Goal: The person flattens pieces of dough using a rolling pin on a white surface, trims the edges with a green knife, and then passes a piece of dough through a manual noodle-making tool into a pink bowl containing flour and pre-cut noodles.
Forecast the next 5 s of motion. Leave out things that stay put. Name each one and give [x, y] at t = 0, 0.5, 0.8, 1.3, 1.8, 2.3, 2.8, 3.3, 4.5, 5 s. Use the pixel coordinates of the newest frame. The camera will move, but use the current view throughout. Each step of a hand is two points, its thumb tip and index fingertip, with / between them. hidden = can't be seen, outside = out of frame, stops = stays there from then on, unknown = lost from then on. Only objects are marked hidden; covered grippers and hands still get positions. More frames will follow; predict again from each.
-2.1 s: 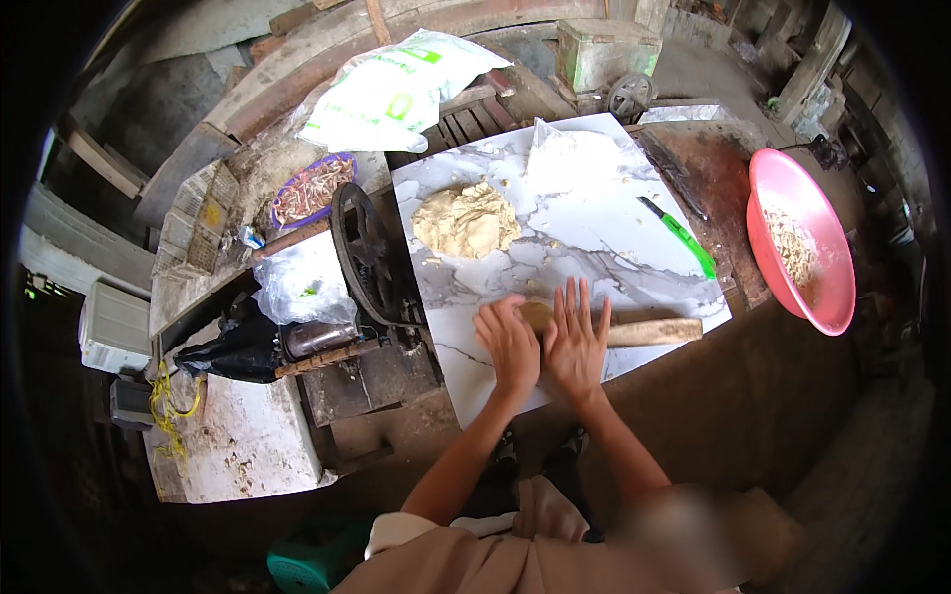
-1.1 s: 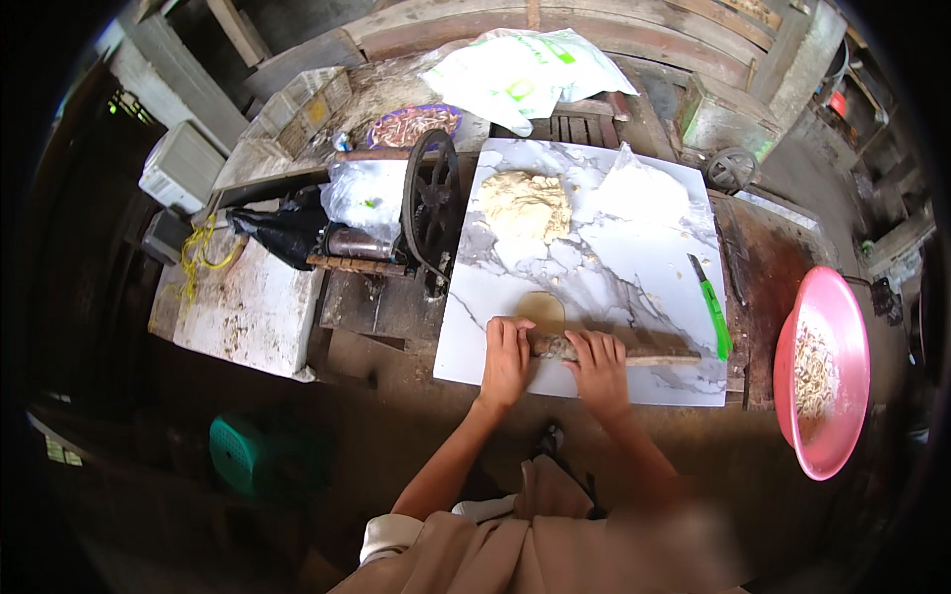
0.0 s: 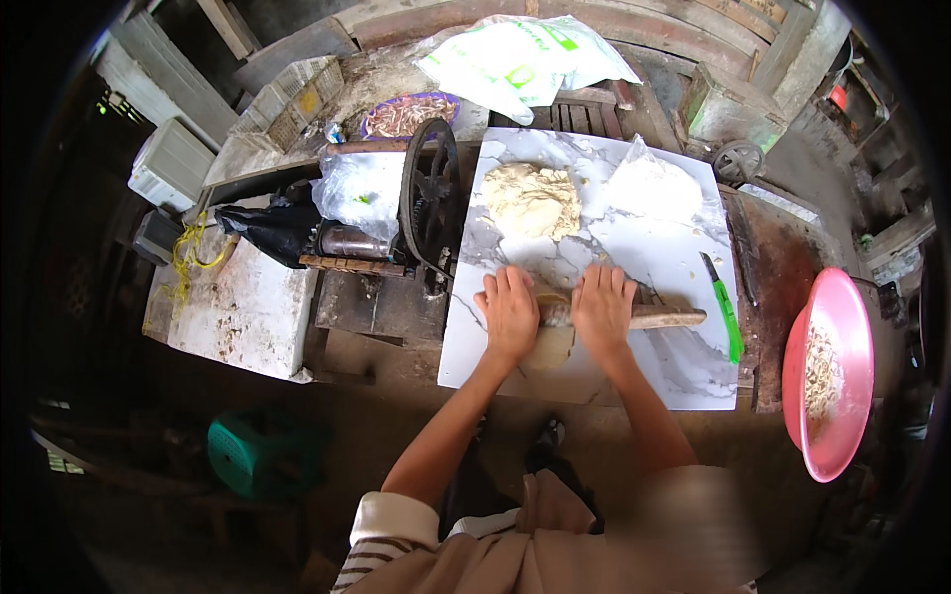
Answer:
wooden rolling pin: [597, 315] [599, 324] [601, 316] [621, 328] [634, 322] [635, 332] [626, 353] [590, 303] [593, 332] [595, 329]
left hand: [525, 285]/[524, 279] [526, 307]/[513, 262] [531, 280]/[513, 237] [555, 305]/[556, 266] [580, 247]/[584, 225] [562, 283]/[574, 265] [560, 330]/[561, 319] [516, 288]/[517, 278] [514, 312]/[512, 283] [524, 292]/[508, 252]
right hand: [579, 283]/[587, 278] [571, 302]/[590, 268] [570, 276]/[589, 243] [591, 334]/[602, 302] [589, 272]/[604, 261] [582, 291]/[593, 258] [570, 344]/[588, 311] [543, 314]/[548, 285] [564, 308]/[580, 284] [565, 293]/[581, 268]

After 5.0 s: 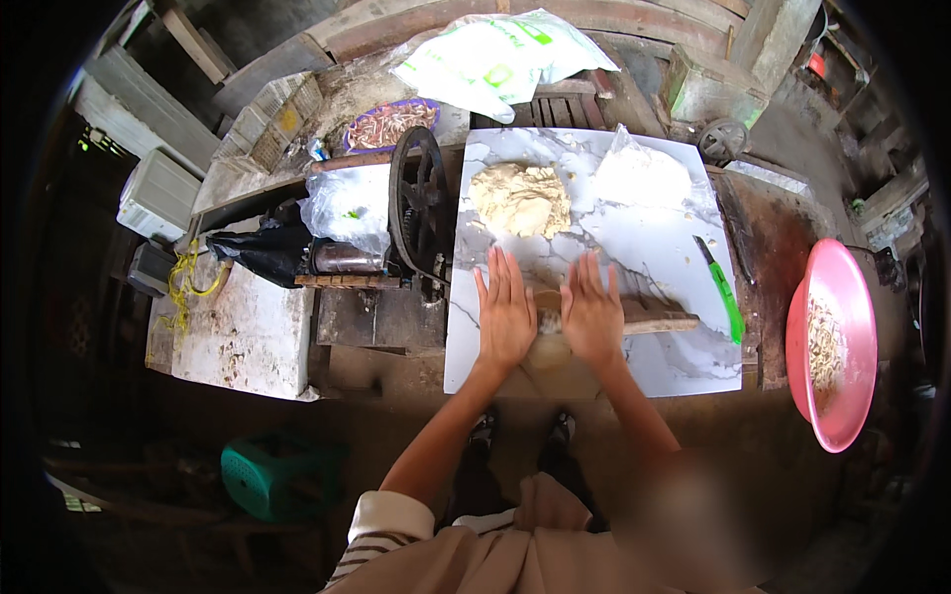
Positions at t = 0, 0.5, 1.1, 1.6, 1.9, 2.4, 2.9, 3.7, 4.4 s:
wooden rolling pin: [597, 322] [598, 314] [602, 323] [604, 346] [603, 338] [602, 309] [605, 346] [604, 315] [619, 350]
left hand: [524, 292]/[505, 254] [536, 274]/[516, 235] [538, 291]/[528, 258] [543, 346]/[530, 307] [540, 323]/[524, 284] [551, 263]/[534, 227] [547, 332]/[535, 289] [551, 292]/[541, 250] [568, 365]/[569, 316]
right hand: [565, 289]/[579, 263] [572, 266]/[584, 242] [570, 280]/[583, 256] [560, 330]/[576, 298] [557, 311]/[571, 281] [564, 248]/[583, 224] [556, 317]/[574, 285] [556, 267]/[572, 242] [617, 367]/[631, 335]

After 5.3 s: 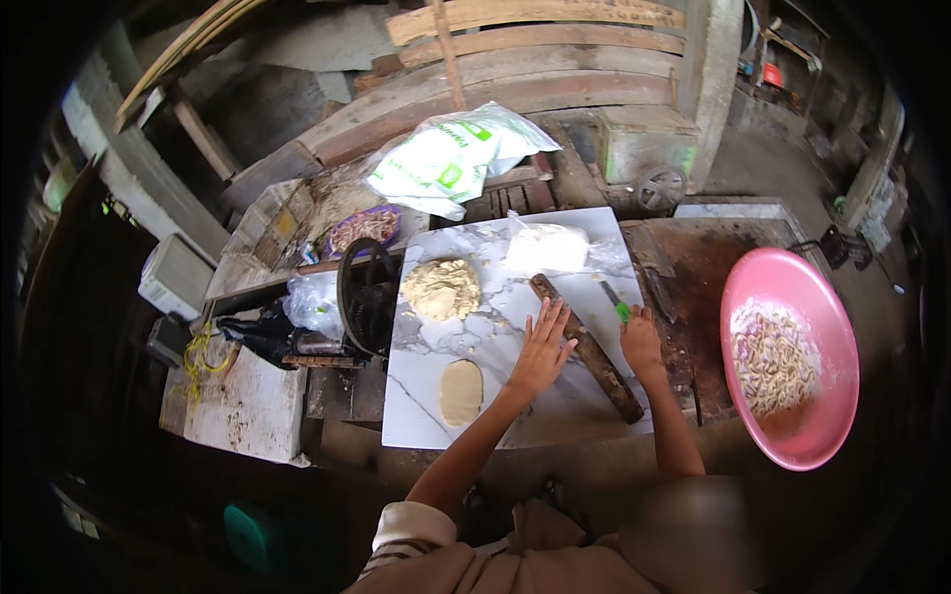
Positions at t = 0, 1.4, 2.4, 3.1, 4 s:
green knife: [623, 310] [523, 360] [543, 354] [550, 359] [528, 367]
left hand: [574, 341]/[568, 308] [453, 414]/[457, 388] [479, 364]/[477, 353] [467, 300]/[451, 289] [477, 373]/[482, 353]
right hand: [626, 323]/[631, 309] [504, 368]/[505, 367] [527, 353]/[527, 326] [468, 296]/[492, 289] [528, 383]/[537, 355]

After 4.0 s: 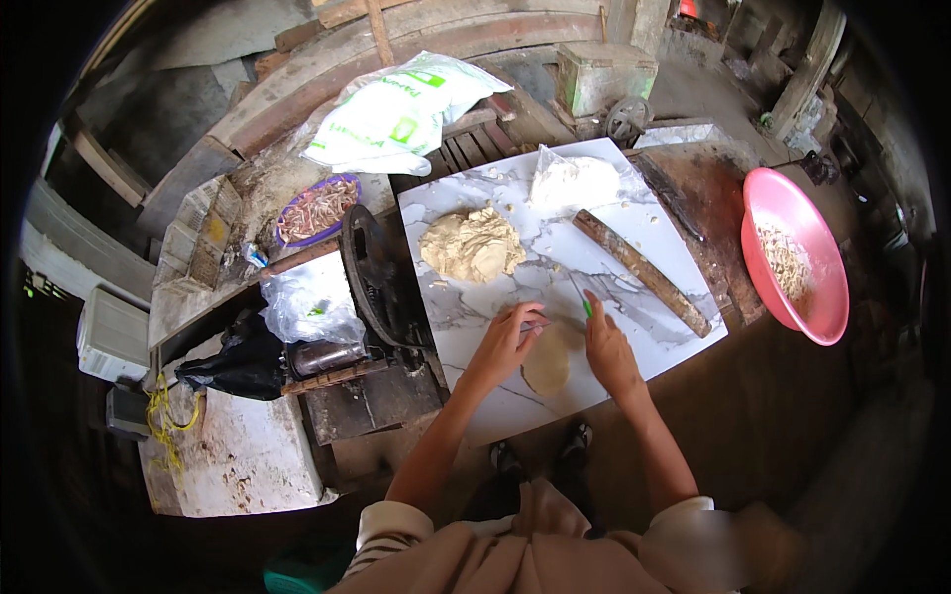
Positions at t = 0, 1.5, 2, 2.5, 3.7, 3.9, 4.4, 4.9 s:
green knife: [590, 310] [584, 427] [619, 329] [616, 329] [600, 320] [566, 337] [530, 359] [521, 363]
left hand: [539, 331]/[539, 308] [543, 340]/[550, 323] [557, 335]/[559, 328] [561, 330]/[560, 321] [509, 352]/[500, 335] [511, 358]/[502, 338] [512, 354]/[507, 328] [515, 355]/[509, 330]
right hand: [590, 327]/[592, 296] [586, 456]/[588, 409] [607, 328]/[613, 305] [562, 338]/[565, 326] [592, 334]/[595, 305] [571, 350]/[565, 306] [543, 370]/[531, 325] [536, 372]/[528, 328]

